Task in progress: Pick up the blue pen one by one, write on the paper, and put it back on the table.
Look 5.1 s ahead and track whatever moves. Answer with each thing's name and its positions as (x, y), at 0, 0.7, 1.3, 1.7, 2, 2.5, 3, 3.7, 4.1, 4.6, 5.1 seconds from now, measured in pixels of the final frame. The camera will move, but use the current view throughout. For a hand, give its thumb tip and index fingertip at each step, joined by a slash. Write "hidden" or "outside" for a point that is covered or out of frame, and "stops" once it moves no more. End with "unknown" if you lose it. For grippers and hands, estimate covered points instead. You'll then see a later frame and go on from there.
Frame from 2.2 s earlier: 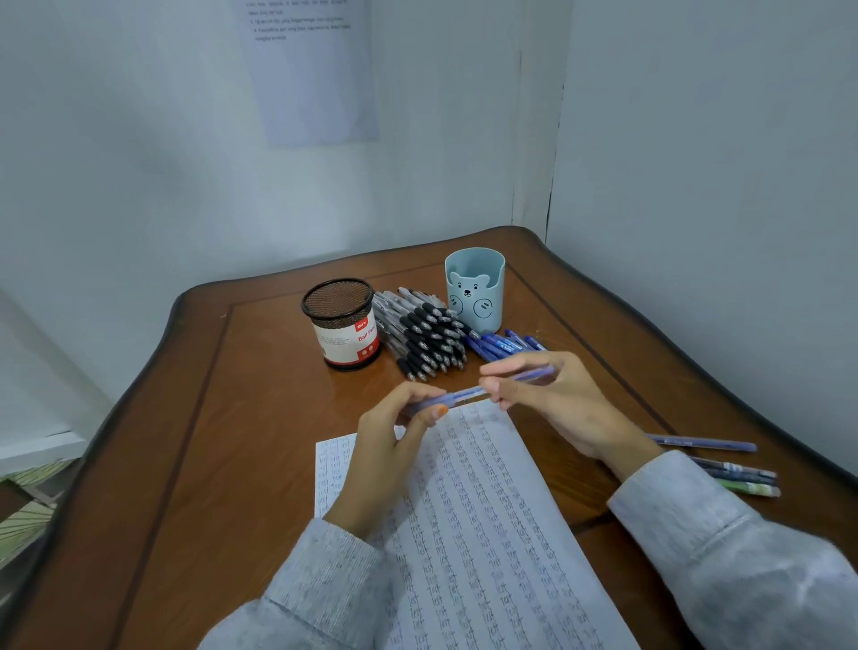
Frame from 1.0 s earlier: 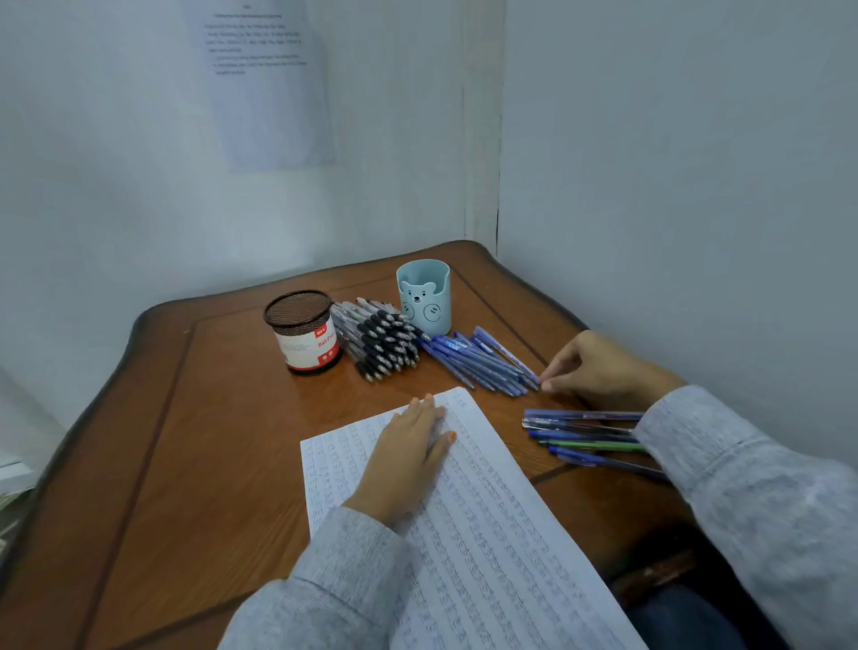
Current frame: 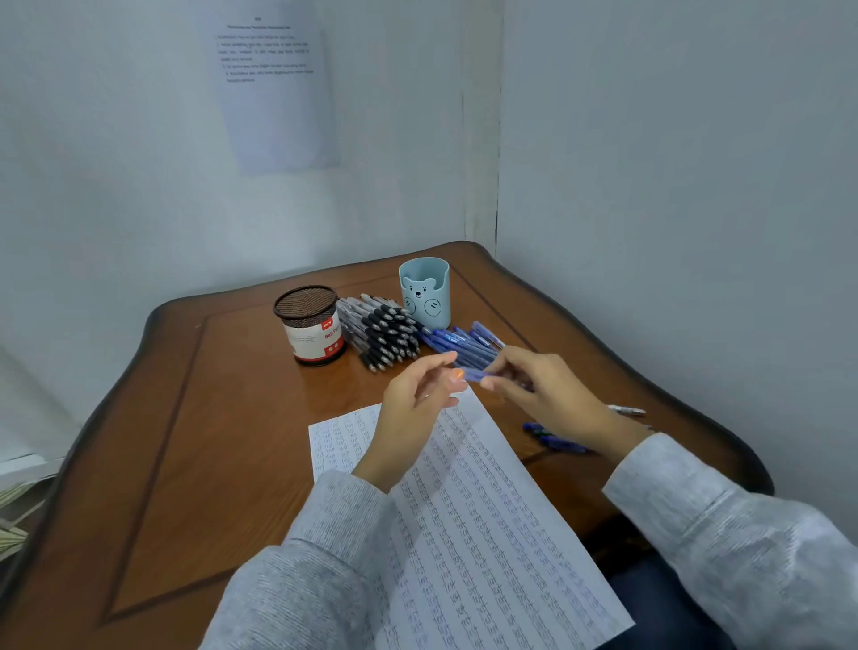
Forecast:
light blue ballpoint pen: (507, 379) (526, 350) (480, 344) (474, 351) (473, 352) (474, 351) (476, 352) (479, 353) (491, 341) (458, 348) (448, 366)
light blue pen cap: (471, 374) (440, 401) (411, 400) (411, 397) (411, 397) (411, 397) (418, 401) (420, 401) (411, 390) (384, 359) (391, 359)
left hand: (457, 372)/(460, 352) (438, 391)/(447, 405) (413, 400)/(418, 412) (414, 404)/(418, 415) (415, 404)/(418, 415) (416, 404)/(417, 417) (421, 418)/(438, 408) (421, 419)/(437, 408) (416, 401)/(429, 403) (378, 376)/(386, 368) (397, 388)/(404, 378)
right hand: (480, 380)/(481, 381) (507, 349)/(489, 322) (447, 355)/(456, 372) (453, 367)/(463, 378) (450, 368)/(463, 380) (453, 371)/(463, 378) (455, 369)/(464, 378) (455, 370)/(464, 379) (452, 343)/(462, 359) (444, 350)/(434, 358) (427, 379)/(420, 367)

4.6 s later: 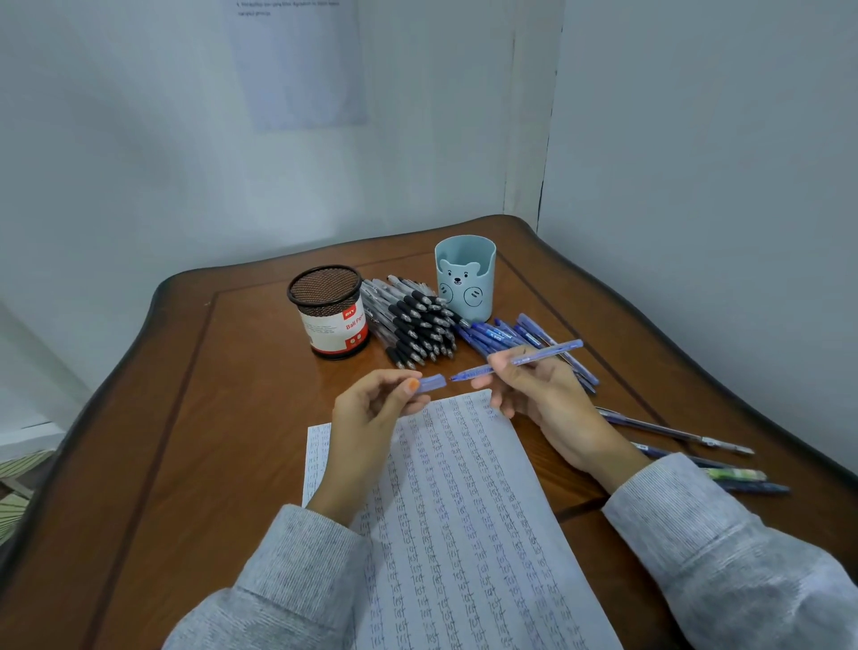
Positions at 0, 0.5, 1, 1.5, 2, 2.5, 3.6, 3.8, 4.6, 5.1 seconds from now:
light blue ballpoint pen: (517, 360) (503, 384) (494, 372) (565, 319) (563, 348) (570, 353) hidden hidden hidden hidden
light blue pen cap: (429, 385) (446, 398) (436, 385) (536, 303) (535, 325) hidden hidden hidden hidden hidden
clear pen with white end: (673, 433) (673, 433) (673, 433) (673, 433) (673, 433) (627, 417) (573, 398) (609, 349) (554, 361) (549, 366)
clear pen cap with blue label: (611, 417) (611, 417) (611, 417) (611, 417) (611, 417) (605, 420) (492, 434) (495, 444) (484, 448) (485, 446)
left hand: (411, 383)/(421, 374) (434, 400)/(442, 388) (422, 387)/(436, 377) (502, 452)/(486, 395) (506, 456)/(498, 408) (506, 457)/(499, 411) (485, 427)/(485, 428) (489, 443)/(491, 423) (480, 451)/(482, 424) (479, 451)/(482, 424)
right hand: (495, 358)/(480, 364) (475, 396)/(464, 378) (494, 377)/(480, 365) (588, 327)/(591, 315) (570, 337)/(569, 331) (605, 418)/(596, 402) (575, 368)/(559, 325) (553, 356)/(534, 341) (499, 363)/(525, 396) (514, 382)/(524, 399)

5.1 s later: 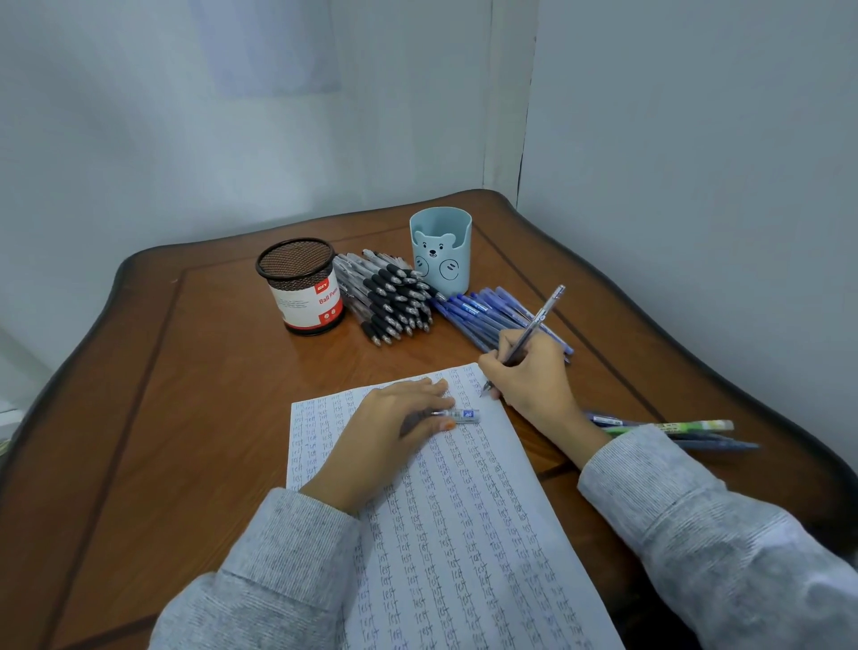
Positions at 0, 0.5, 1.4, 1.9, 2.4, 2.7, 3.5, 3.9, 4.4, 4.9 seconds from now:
clear pen with white end: (524, 338) (524, 338) (534, 332) (520, 334) (485, 352) (485, 350) (545, 308) (525, 307) (546, 323) (546, 323)
clear pen cap with blue label: (459, 415) (458, 416) (459, 415) (429, 370) (434, 375) (433, 372) (521, 292) (510, 295) (517, 300) hidden
blue and gray retractable pen: (630, 425) (630, 425) (630, 425) (630, 425) (630, 425) (630, 425) (630, 425) (630, 425) (630, 425) (599, 375)
left hand: (454, 422)/(457, 396) (454, 421)/(458, 396) (453, 420)/(458, 396) (426, 377)/(436, 375) (426, 377)/(435, 383) (423, 374)/(432, 388) (458, 399)/(463, 391) (482, 406)/(473, 382) (491, 408)/(475, 370) (486, 417)/(478, 379)
right hand: (489, 354)/(499, 370) (494, 356)/(500, 370) (497, 336)/(506, 363) (490, 321)/(487, 342) (458, 360)/(448, 362) (457, 360)/(447, 361) (564, 325)/(563, 316) (524, 317)/(528, 313) (570, 373)/(573, 376) (562, 369)/(541, 353)

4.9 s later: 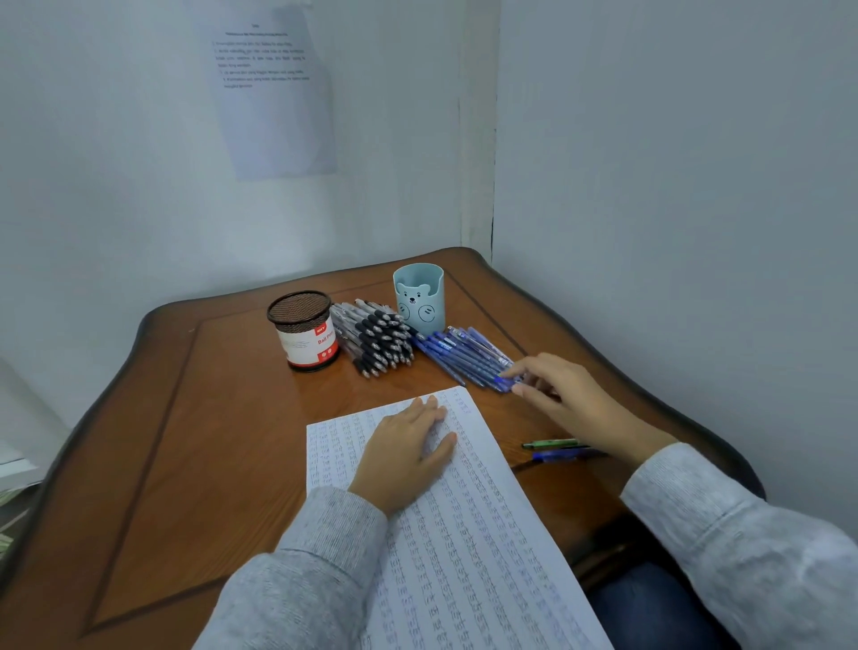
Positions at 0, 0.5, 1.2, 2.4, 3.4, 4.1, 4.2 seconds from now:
blue and gray retractable pen: (540, 390) (529, 393) (472, 360) (461, 361) (467, 362) (458, 359) (458, 363)
left hand: (454, 429)/(449, 400) (447, 433)/(444, 403) (417, 427)/(422, 402) (418, 427)/(429, 411) stops
right hand: (512, 386)/(496, 375) (493, 360)/(486, 337) (437, 368)/(451, 389) (442, 383)/(451, 393) (447, 381)/(454, 390) (446, 347)/(446, 348) (446, 351)/(453, 331)

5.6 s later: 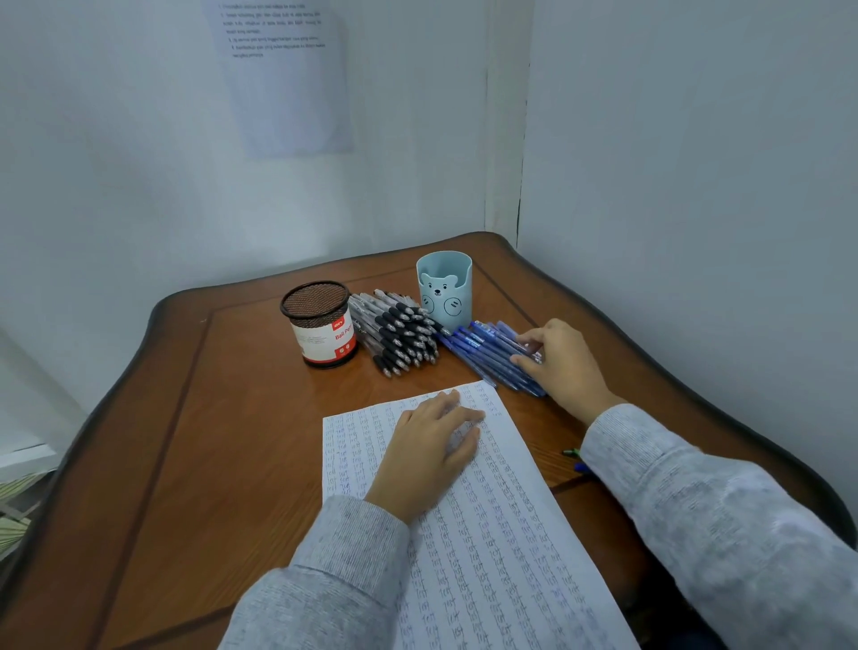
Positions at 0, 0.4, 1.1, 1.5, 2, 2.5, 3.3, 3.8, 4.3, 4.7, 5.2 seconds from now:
blue and gray retractable pen: (521, 343) (535, 357) (535, 357) hidden hidden hidden hidden hidden hidden hidden hidden
green pen: (572, 453) (572, 453) (616, 389) (567, 345) (520, 371) (503, 376) (509, 362) (391, 439) outside outside hidden
left hand: (478, 424)/(487, 405) (482, 431)/(485, 408) (493, 448)/(487, 411) (477, 450)/(481, 418) (458, 449)/(466, 421) (460, 449)/(466, 421) (447, 440)/(456, 423) (301, 473)/(321, 481) outside unknown
right hand: (513, 352)/(516, 331) (559, 391)/(551, 385) (598, 387)/(587, 354) (539, 378)/(528, 359) (475, 363)/(492, 395) (473, 385)/(489, 401) (473, 361)/(481, 387) (363, 420)/(365, 445) outside outside outside

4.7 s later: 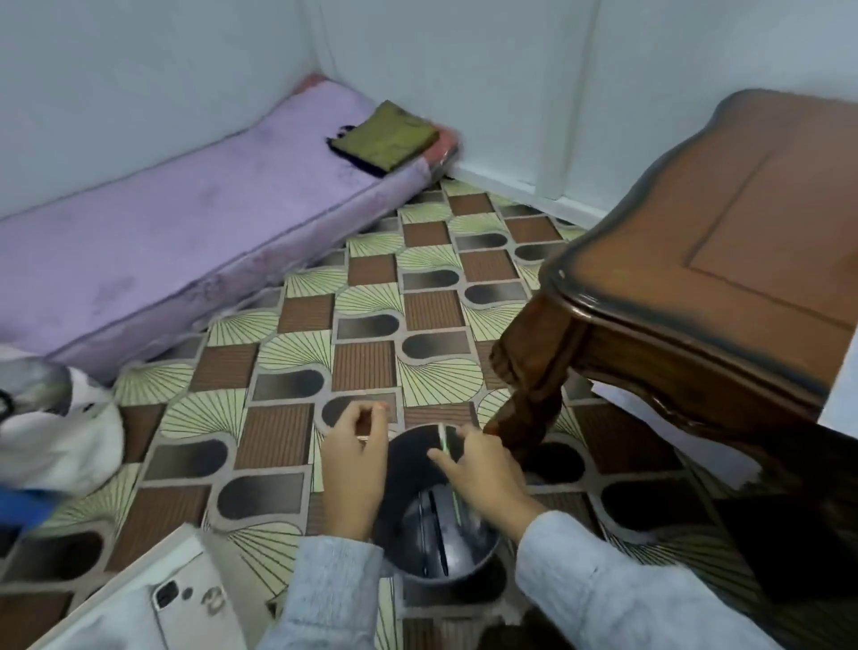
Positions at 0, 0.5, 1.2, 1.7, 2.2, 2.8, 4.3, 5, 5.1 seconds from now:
left hand: (380, 407)/(391, 410) (423, 392)/(428, 388) outside outside outside outside outside outside outside
right hand: (432, 444)/(449, 435) (467, 403)/(477, 389) outside outside outside outside outside outside outside

